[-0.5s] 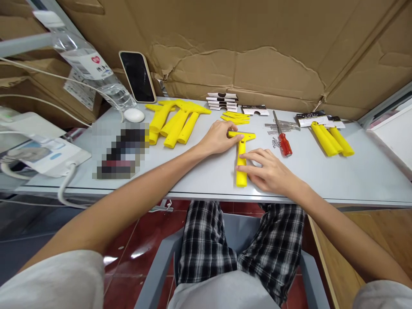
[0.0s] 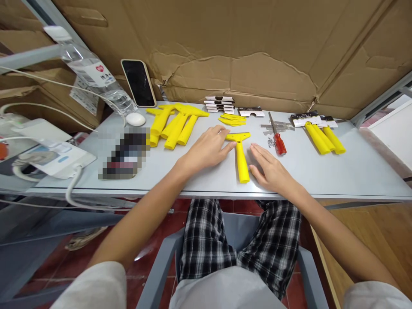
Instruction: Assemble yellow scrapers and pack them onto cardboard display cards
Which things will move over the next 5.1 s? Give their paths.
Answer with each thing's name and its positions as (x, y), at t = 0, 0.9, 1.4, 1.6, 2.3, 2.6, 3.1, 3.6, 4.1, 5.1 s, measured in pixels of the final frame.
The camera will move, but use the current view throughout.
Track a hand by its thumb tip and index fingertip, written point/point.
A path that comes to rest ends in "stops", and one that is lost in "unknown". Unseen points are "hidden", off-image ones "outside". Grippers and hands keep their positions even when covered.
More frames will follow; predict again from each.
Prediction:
left hand: (234, 144)/(231, 134) (228, 165)/(227, 150) (228, 166)/(228, 150) (228, 166)/(228, 150) (226, 164)/(226, 150) (225, 164)/(226, 150) (226, 165)/(229, 149) (227, 171)/(242, 162) stops
right hand: (250, 167)/(247, 147) (245, 169)/(246, 150) (245, 169)/(246, 149) (245, 169)/(246, 149) (247, 162)/(246, 150) (229, 158)/(237, 152) (238, 161)/(242, 150) (235, 168)/(236, 154) (277, 146)/(279, 139) (291, 144)/(289, 139)

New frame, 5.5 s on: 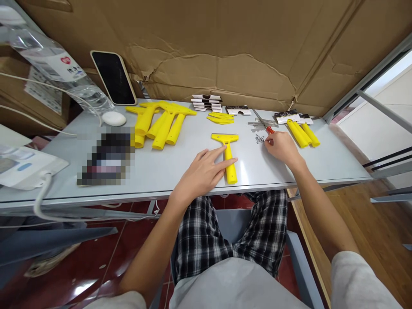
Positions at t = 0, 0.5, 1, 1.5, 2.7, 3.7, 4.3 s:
left hand: (223, 168)/(236, 160) (222, 167)/(235, 160) (218, 162)/(234, 150) (219, 141)/(222, 132) (217, 141)/(220, 132) stops
right hand: (268, 142)/(267, 144) (264, 141)/(267, 142) (245, 134)/(245, 136) (232, 134)/(233, 136) (236, 136)/(232, 137) stops

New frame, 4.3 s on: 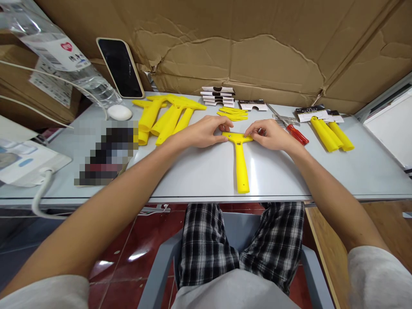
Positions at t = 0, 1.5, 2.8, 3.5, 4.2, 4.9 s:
left hand: (227, 140)/(232, 130) (227, 140)/(231, 131) (228, 140)/(232, 129) (228, 163)/(228, 149) stops
right hand: (253, 136)/(245, 137) (253, 136)/(244, 136) (261, 135)/(252, 129) (259, 160)/(251, 147) (287, 149)/(284, 147) (263, 137)/(258, 136)

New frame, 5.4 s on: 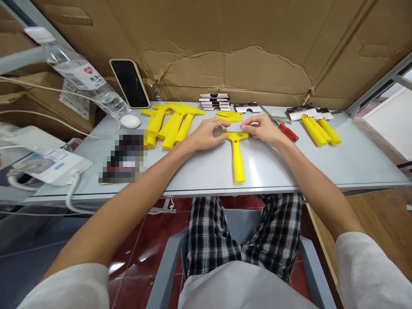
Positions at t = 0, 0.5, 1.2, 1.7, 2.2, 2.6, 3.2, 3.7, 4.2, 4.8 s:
yellow plastic scraper: (237, 154) (237, 152) (225, 149) (228, 144) (229, 144) (230, 146) (236, 148) (236, 151) stops
left hand: (228, 136)/(232, 128) (230, 132)/(233, 128) (226, 149)/(235, 139) (230, 145)/(241, 134) (234, 140)/(242, 125) (242, 139)/(241, 126) (246, 141)/(242, 129) (244, 140)/(239, 132) stops
right hand: (237, 128)/(242, 129) (238, 128)/(243, 130) (244, 114)/(249, 120) (249, 112)/(250, 116) (248, 115)/(246, 119) (245, 119)/(242, 121) (242, 120)/(243, 124) (239, 126)/(241, 128) (237, 128)/(241, 129) (236, 130)/(242, 130)

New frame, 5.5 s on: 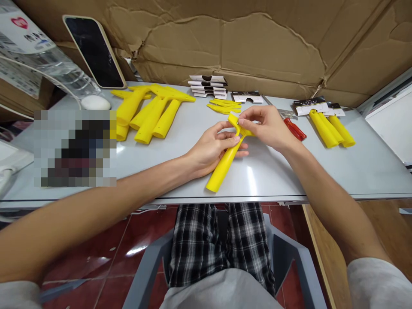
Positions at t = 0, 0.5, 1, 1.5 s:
red-handled screwdriver: (286, 122) (286, 122) (285, 121) (325, 99)
left hand: (242, 140)/(237, 127) (239, 135)/(233, 124) (236, 133)/(231, 122) (234, 132)/(230, 122)
right hand: (231, 121)/(238, 123) (277, 101)/(281, 106) (289, 129)/(293, 121) (350, 99)/(369, 86)

